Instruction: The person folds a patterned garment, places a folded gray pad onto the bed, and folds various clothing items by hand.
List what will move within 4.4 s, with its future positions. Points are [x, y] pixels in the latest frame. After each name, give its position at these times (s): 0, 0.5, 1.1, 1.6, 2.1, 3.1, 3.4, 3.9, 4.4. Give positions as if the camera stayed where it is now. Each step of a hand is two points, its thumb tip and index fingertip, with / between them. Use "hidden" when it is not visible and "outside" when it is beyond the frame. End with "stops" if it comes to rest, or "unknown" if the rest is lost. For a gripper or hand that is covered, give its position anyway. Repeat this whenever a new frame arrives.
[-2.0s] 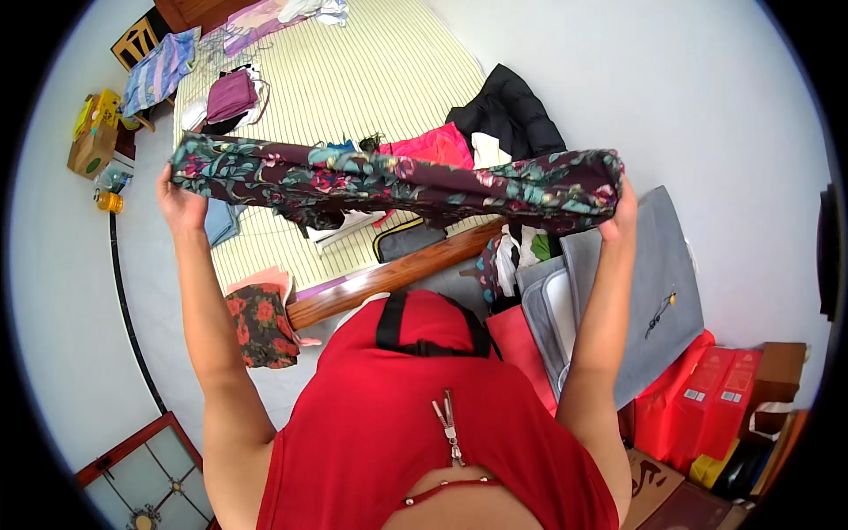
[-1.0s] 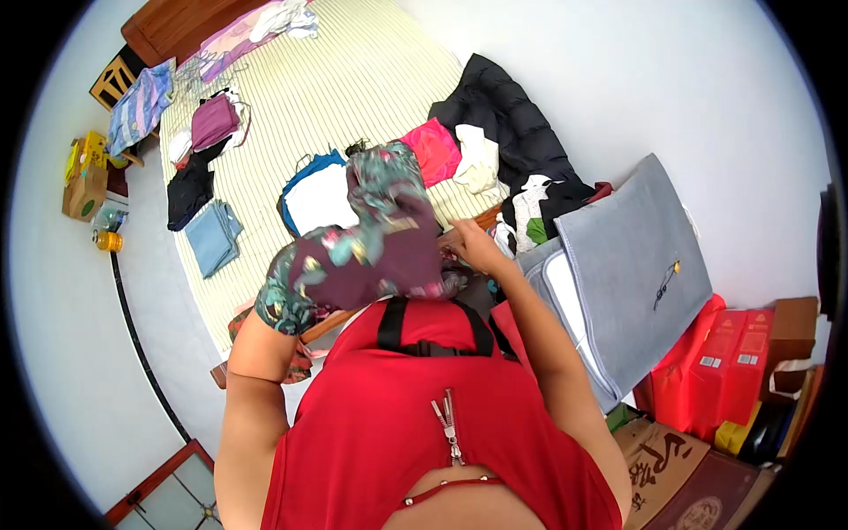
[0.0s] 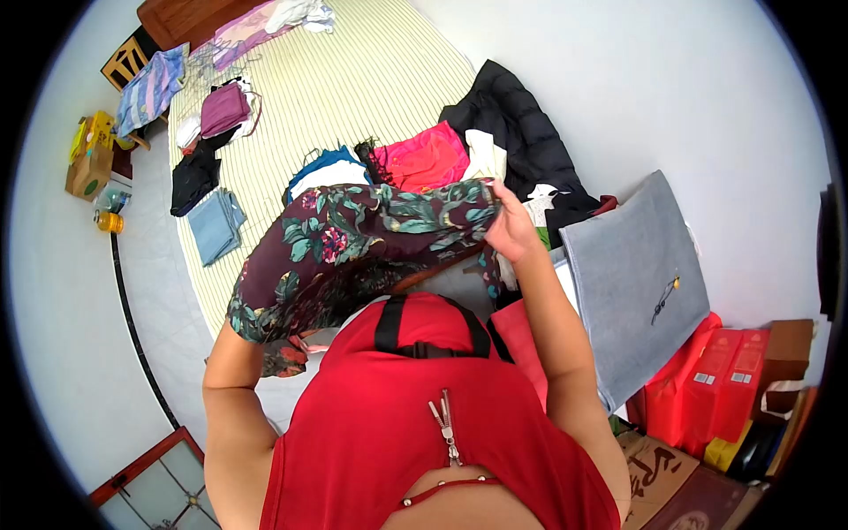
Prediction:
dark floral garment: [358, 245] [425, 210] [445, 203] [453, 217] [407, 216] [381, 233] [361, 222] [208, 277] [236, 355]
left hand: [314, 291]/[320, 274] [288, 222]/[302, 215] [278, 208]/[277, 203] [295, 247]/[291, 233] [298, 205]/[312, 205] [365, 245]/[355, 190] [301, 213]/[305, 201] [164, 322]/[161, 303] [226, 426]/[221, 414]
right hand: [495, 183]/[474, 178] [597, 161]/[583, 155] [637, 162]/[622, 154] [639, 168]/[623, 164] [522, 170]/[505, 174] [411, 218]/[389, 209] [415, 178]/[396, 172] [263, 268]/[258, 265] [278, 367]/[278, 364]

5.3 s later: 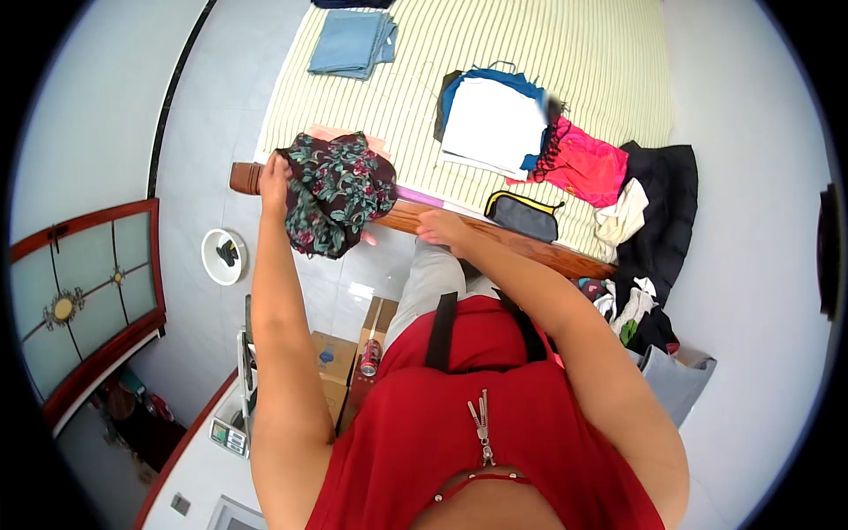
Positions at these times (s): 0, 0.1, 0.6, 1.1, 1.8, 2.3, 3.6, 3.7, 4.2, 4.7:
dark floral garment: [337, 189] [334, 190] [331, 181] [339, 176] [415, 207] hidden hidden hidden hidden hidden
yellow pendant on black cord: [645, 442] [645, 442] [645, 442] [645, 442] [645, 442] [646, 441] [629, 431] [622, 448] [524, 470] [488, 475]
left hand: [279, 157]/[280, 153] [291, 177]/[284, 171] [328, 200]/[312, 189] [377, 196]/[373, 185] [486, 183]/[486, 175] [520, 243]/[522, 233] [534, 246]/[535, 240] [534, 240]/[536, 234] [557, 258]/[556, 254] [548, 272]/[550, 269]
right hand: [421, 216]/[419, 219] [453, 213]/[448, 217] [495, 231]/[489, 232] [496, 224]/[489, 224] [672, 386]/[676, 382] [631, 441]/[634, 451] [632, 431]/[623, 430] [629, 458]/[625, 452] [529, 481]/[529, 477] [494, 478]/[493, 479]

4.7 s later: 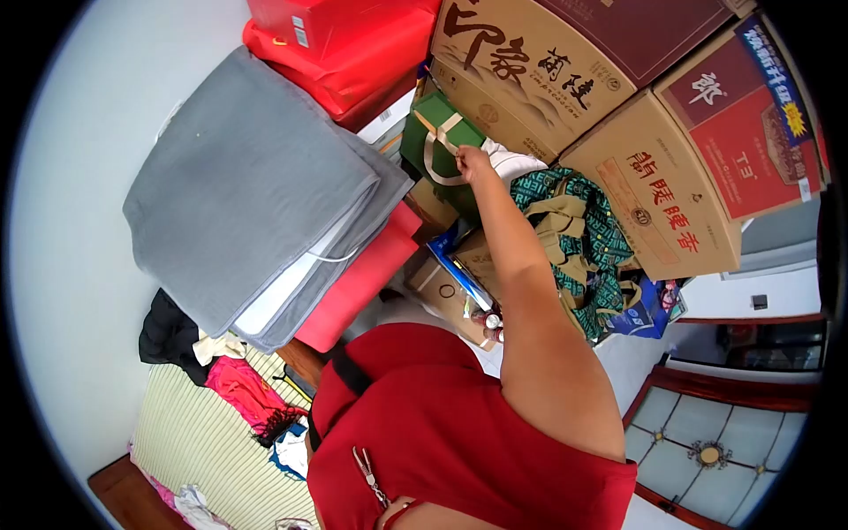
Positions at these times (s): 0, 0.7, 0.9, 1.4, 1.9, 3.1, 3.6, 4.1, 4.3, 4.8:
yellow pendant on black cord: [458, 155] [468, 131] [468, 131] [468, 131] hidden hidden hidden hidden hidden hidden
folded gray pad with red layer: [256, 196] [256, 196] [256, 196] [256, 196] [245, 196] [250, 197] [250, 199] [250, 205] [248, 207] [211, 228]
left hand: [312, 410]/[308, 404] [319, 386]/[315, 378] [320, 388]/[316, 381] [314, 396]/[312, 392] [218, 331]/[209, 332] [238, 318]/[219, 310] [204, 302]/[204, 292] [226, 312]/[218, 306] [203, 306]/[207, 301] [221, 320]/[221, 318]
right hand: [454, 151]/[456, 151] [484, 155]/[485, 143] [505, 180]/[502, 157] [452, 155]/[454, 148] [342, 166]/[346, 159] [353, 155]/[355, 143] [343, 146]/[354, 151] [341, 135]/[346, 151] [328, 151]/[330, 147] [283, 274]/[273, 251]

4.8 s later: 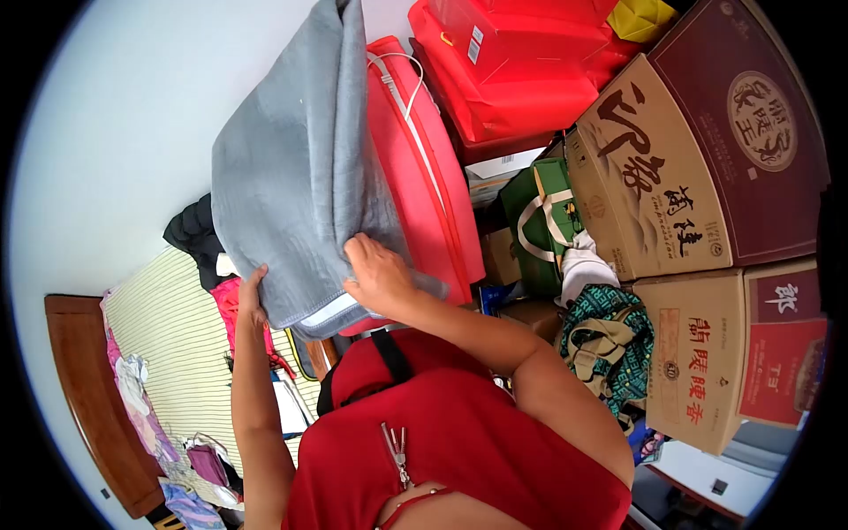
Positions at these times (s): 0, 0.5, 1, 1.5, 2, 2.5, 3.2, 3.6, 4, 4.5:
folded gray pad with red layer: [298, 179] [351, 188] [356, 187] [363, 184] [377, 177] [320, 187] [233, 345] [243, 387] [229, 374] [224, 362]
left hand: [265, 267]/[264, 261] [259, 261]/[276, 259] [266, 261]/[289, 257] [268, 260]/[294, 256] [272, 272]/[303, 262] [239, 335]/[263, 313] [218, 442]/[221, 423] [236, 456]/[238, 440] [223, 437]/[228, 421] [201, 412]/[209, 400]
right hand: [352, 273]/[355, 248] [449, 191]/[458, 173] [443, 178]/[447, 175] [458, 172]/[451, 183] [431, 177]/[435, 158] [295, 284]/[297, 222] [167, 372]/[157, 346] [174, 379]/[173, 354] [161, 346]/[163, 327] [152, 318]/[155, 303]

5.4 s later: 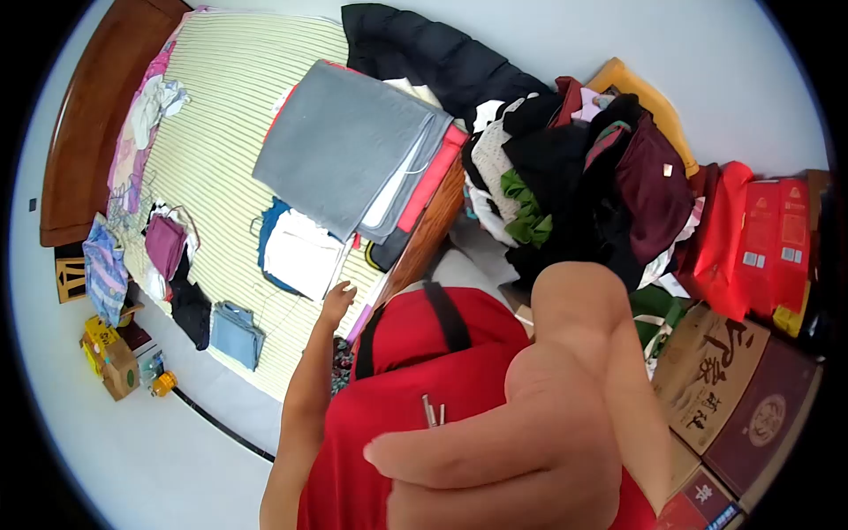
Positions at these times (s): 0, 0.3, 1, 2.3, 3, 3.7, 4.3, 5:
maroon garment: [655, 185] [655, 185] [656, 188] [634, 169] [633, 173] [615, 168] [587, 161] [402, 286]
left hand: [355, 289]/[350, 282] [349, 293]/[344, 284] [344, 319]/[341, 312] [488, 247]/[479, 239] [585, 230]/[580, 220] [534, 228]/[529, 226] [530, 240]/[529, 234] [437, 353]/[437, 328]
right hand: outside outside [634, 216]/[643, 201] [671, 195]/[657, 183] [655, 215]/[665, 200] [670, 222]/[666, 218] [625, 253]/[629, 258] [440, 350]/[441, 337]

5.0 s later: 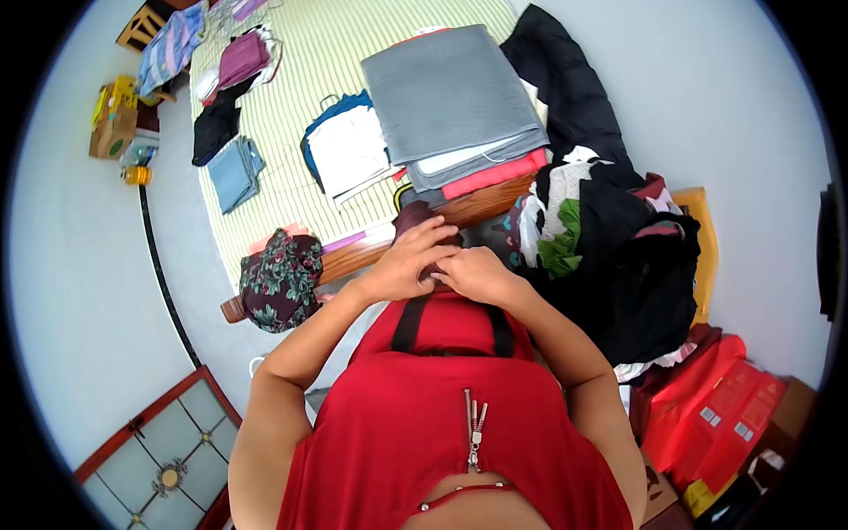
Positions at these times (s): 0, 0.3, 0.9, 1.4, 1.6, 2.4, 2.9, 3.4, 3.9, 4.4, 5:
maroon garment: [421, 225] [422, 238] [378, 206] [333, 128] [343, 132] stops
black velvet garment with pink-green trim: [656, 258] [656, 258] [656, 258] [656, 258] [656, 258] [656, 258] [657, 263] [644, 226] [494, 189] [398, 194] [356, 176]
left hand: [433, 278]/[456, 250] [384, 256]/[383, 244] [306, 191]/[313, 186] [292, 170]/[295, 154] [325, 213]/[327, 198] [395, 218]/[400, 207] [408, 221]/[413, 209] [466, 218]/[478, 180] [433, 173]/[437, 150] [298, 205]/[305, 174] [251, 192]/[257, 178]
right hand: [436, 278]/[444, 269] [408, 262]/[413, 255] [376, 170]/[381, 173] [354, 142]/[353, 140] [403, 199]/[400, 191] [609, 260]/[651, 255] [668, 317]/[666, 314] [699, 269]/[690, 247] [562, 197]/[556, 194] [445, 172]/[437, 182] [410, 106]/[401, 123]

